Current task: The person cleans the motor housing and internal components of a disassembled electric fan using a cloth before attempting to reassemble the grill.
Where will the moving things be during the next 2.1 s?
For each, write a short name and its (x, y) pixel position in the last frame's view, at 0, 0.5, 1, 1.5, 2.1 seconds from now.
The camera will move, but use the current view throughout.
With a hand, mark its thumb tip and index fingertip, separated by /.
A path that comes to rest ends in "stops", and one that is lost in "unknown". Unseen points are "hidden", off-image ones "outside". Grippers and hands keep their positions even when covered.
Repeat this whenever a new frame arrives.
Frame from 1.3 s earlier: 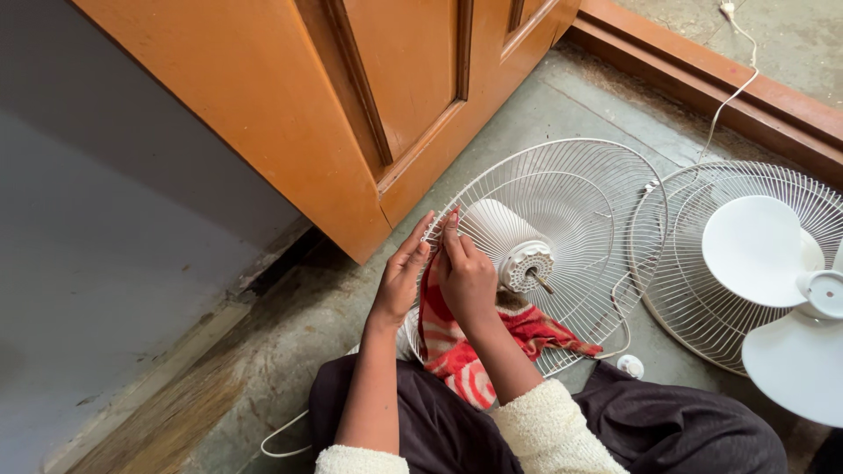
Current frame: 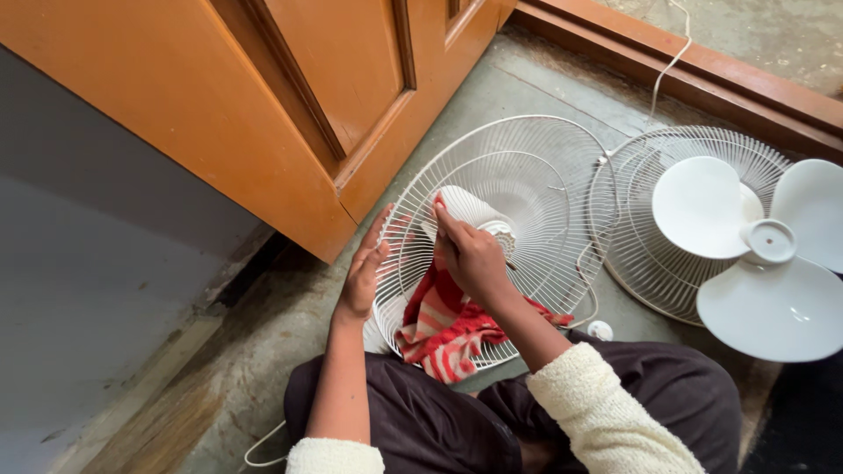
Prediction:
red and cream patterned cloth: (454, 327) (479, 351) (502, 355) (538, 336) (528, 329)
left hand: (384, 245)/(390, 208) (381, 278)/(381, 245) (382, 325)/(378, 292) (405, 339)/(404, 317) (382, 277)/(374, 257)
right hand: (443, 237)/(437, 207) (495, 292)/(496, 268) (496, 305)/(490, 284) (485, 312)/(477, 294) (463, 315)/(454, 301)

